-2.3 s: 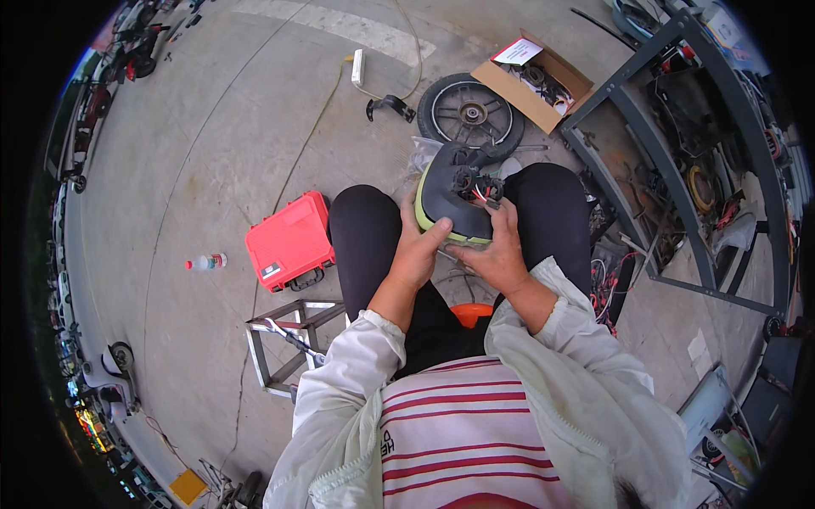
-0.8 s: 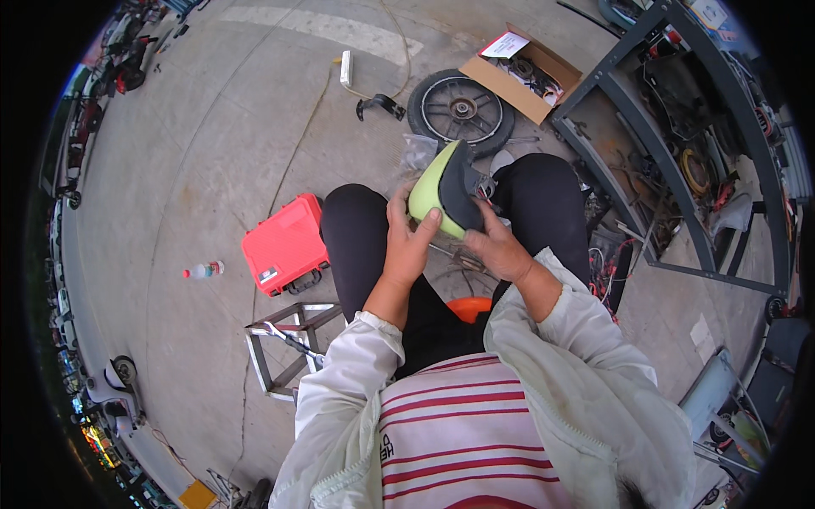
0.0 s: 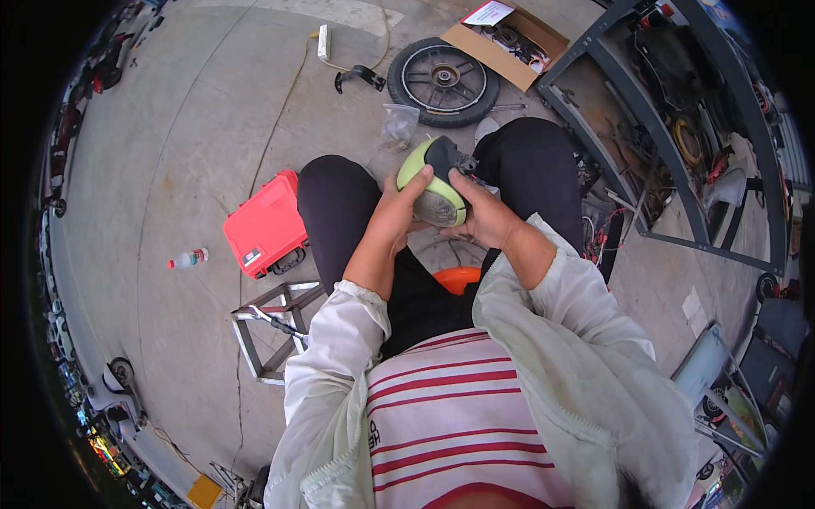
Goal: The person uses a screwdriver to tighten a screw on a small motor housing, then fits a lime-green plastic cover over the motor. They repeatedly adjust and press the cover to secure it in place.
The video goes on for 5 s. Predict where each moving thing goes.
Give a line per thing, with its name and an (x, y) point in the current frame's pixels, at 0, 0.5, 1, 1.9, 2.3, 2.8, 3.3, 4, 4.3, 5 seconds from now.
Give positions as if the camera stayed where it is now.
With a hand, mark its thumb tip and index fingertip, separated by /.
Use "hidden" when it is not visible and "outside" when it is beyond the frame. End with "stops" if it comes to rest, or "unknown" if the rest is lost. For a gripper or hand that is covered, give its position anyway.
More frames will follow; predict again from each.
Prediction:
lime-green and black plastic housing: (434, 182) (432, 194) (446, 212) (410, 171) (422, 185) (437, 209) (438, 244) (442, 275) (439, 250) (423, 208)
left hand: (428, 169)/(413, 170) (434, 181)/(413, 157) (449, 249)/(434, 171) (360, 155)/(400, 159) (364, 159)/(423, 165) (400, 192)/(372, 160) (404, 205)/(402, 200) (425, 245)/(407, 226) (399, 210)/(394, 198) (340, 181)/(354, 155)
right hand: (455, 169)/(432, 180) (465, 166)/(435, 211) (459, 178)/(451, 223) (469, 169)/(479, 141) (461, 197)/(459, 147) (447, 196)/(445, 162) (441, 215)/(437, 193) (443, 245)/(434, 234) (449, 210)/(435, 198) (439, 260)/(477, 163)

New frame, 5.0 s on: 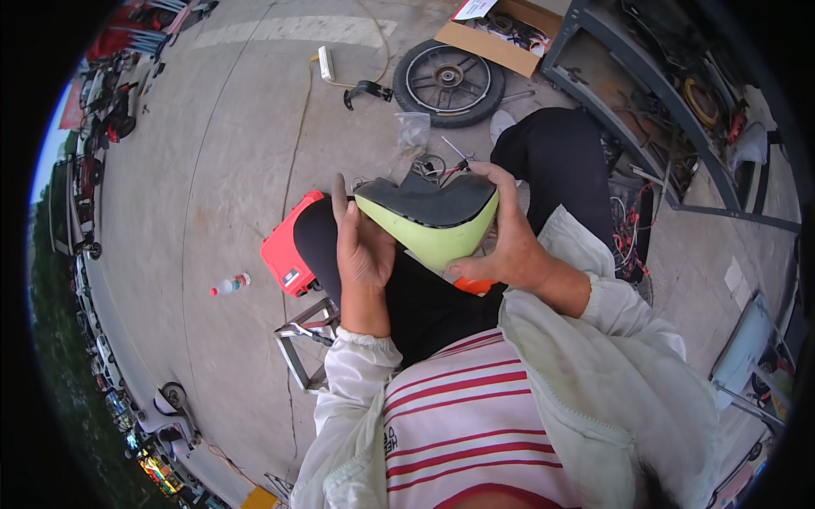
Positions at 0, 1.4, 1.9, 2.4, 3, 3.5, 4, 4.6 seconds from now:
lime-green and black plastic housing: (430, 216) (480, 296) (457, 262) (457, 263) (453, 235) (464, 276) (465, 291) (465, 290)
left hand: (348, 202)/(361, 174) (474, 342)/(472, 273) (468, 316)/(438, 247) (470, 317)/(438, 258) (451, 285)/(410, 230) (428, 250)/(450, 243) (436, 280)/(432, 273) (433, 283)/(435, 273)
right hand: (452, 266)/(476, 164) (502, 329)/(485, 255) (467, 293)/(471, 192) (471, 283)/(462, 195) (448, 279)/(474, 182) (464, 285)/(466, 240) (461, 291)/(468, 260) (466, 285)/(462, 257)

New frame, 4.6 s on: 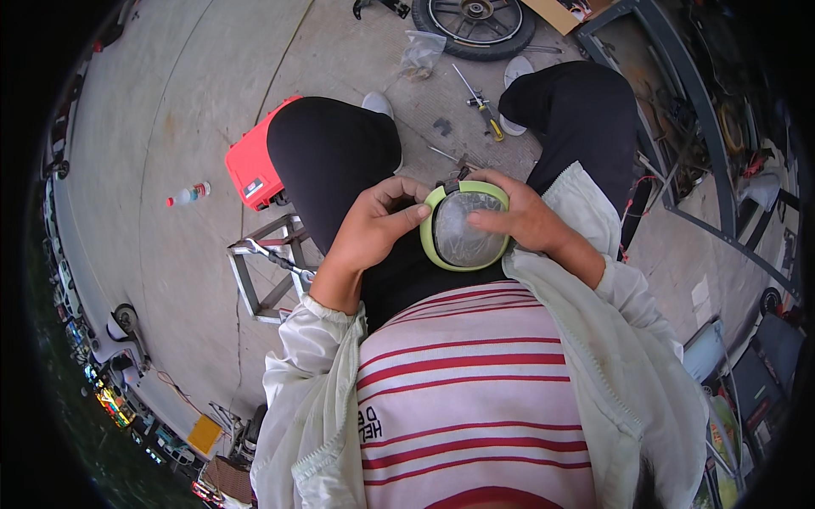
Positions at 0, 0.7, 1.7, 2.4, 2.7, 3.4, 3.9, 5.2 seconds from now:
lime-green and black plastic housing: (463, 225) (463, 227) (461, 226) (464, 223) (468, 211) (465, 99) (464, 78) (456, 95)
left hand: (428, 209)/(432, 199) (434, 208)/(436, 197) (431, 207)/(434, 192) (436, 198)/(443, 184) (439, 181)/(429, 161) (474, 134)/(426, 68) (487, 132)/(420, 53) (465, 142)/(421, 78)
right hand: (469, 219)/(464, 188) (468, 227)/(464, 190) (479, 183)/(463, 194) (487, 179)/(465, 189) (498, 169)/(474, 171) (520, 81)/(489, 74) (506, 74)/(482, 68) (501, 87)/(469, 83)

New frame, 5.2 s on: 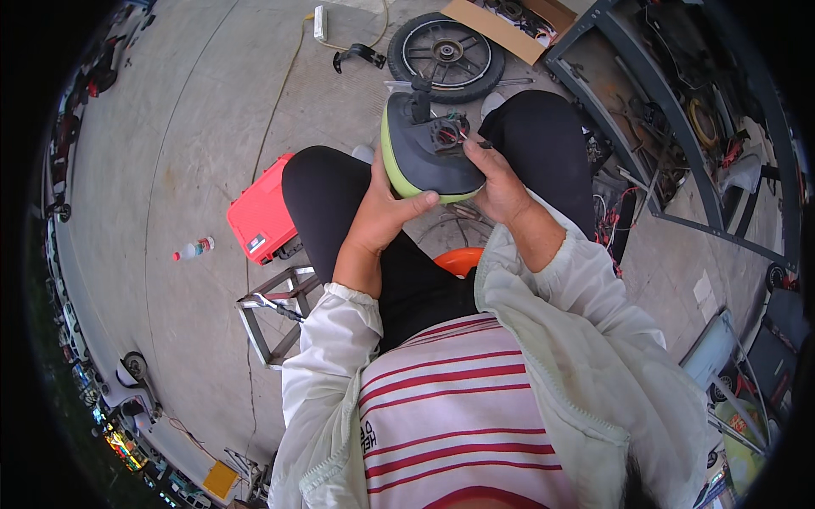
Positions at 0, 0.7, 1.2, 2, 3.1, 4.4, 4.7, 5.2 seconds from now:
lime-green and black plastic housing: (429, 153) (429, 154) (433, 152) (389, 158) (411, 165) (447, 170) (430, 167) (411, 184)
left hand: (440, 198)/(398, 138) (436, 200)/(396, 136) (419, 167)/(409, 141) (324, 148)/(395, 133) (436, 202)/(362, 134) (443, 197)/(403, 148) (428, 199)/(392, 159) (385, 233)/(383, 166)
right hand: (469, 139)/(441, 138) (458, 169)/(438, 145) (474, 144)/(438, 156) (486, 154)/(509, 95) (473, 165)/(467, 151) (461, 224)/(485, 148) (455, 214)/(461, 154) (475, 219)/(492, 152)

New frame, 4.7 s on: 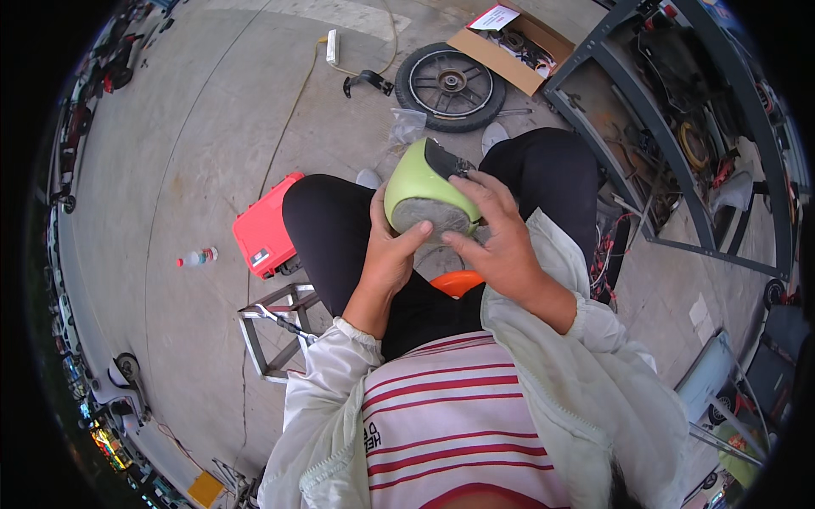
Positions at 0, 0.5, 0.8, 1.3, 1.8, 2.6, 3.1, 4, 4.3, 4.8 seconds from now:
lime-green and black plastic housing: (430, 191) (412, 206) (443, 225) (439, 235) (442, 261) (444, 258) (441, 266) (444, 252) (446, 224) (438, 213)
left hand: (428, 220)/(397, 183) (387, 249)/(387, 189) (406, 270)/(405, 195) (438, 259)/(415, 201) (415, 271)/(420, 219) (415, 256)/(424, 218) (448, 324)/(421, 218) (451, 297)/(407, 186) (407, 231)/(418, 198) (419, 232)/(392, 182)
right hand: (452, 235)/(459, 180) (469, 239)/(487, 179) (456, 239)/(472, 154) (467, 228)/(474, 185) (482, 256)/(469, 206) (477, 231)/(469, 204) (470, 231)/(456, 219) (467, 236)/(447, 224) (477, 190)/(457, 167) (476, 184)/(472, 159)

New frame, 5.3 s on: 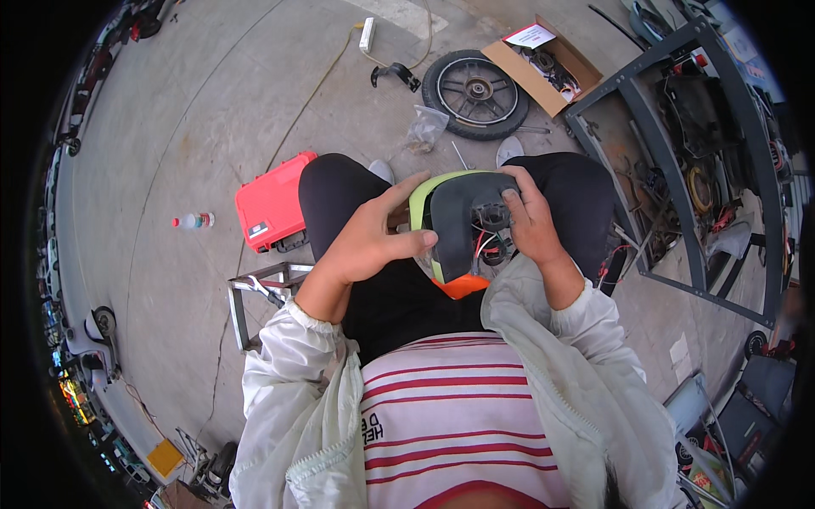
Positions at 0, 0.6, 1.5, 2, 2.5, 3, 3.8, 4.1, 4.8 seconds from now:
lime-green and black plastic housing: (460, 221) (461, 217) (463, 201) (453, 286) (444, 304) (448, 306) (458, 291) (458, 293) (448, 193)
left hand: (432, 240)/(426, 180) (433, 230)/(433, 178) (434, 226)/(433, 164) (413, 312)/(432, 237) (423, 336)/(430, 264) (431, 339)/(435, 272) (448, 338)/(447, 248) (450, 334)/(450, 257) (445, 171)/(421, 169)
right hand: (500, 188)/(497, 174) (503, 184)/(499, 169) (500, 171)/(496, 149) (479, 288)/(466, 241) (459, 343)/(444, 250) (460, 341)/(445, 262) (467, 282)/(447, 246) (469, 287)/(448, 253) (444, 224)/(469, 162)

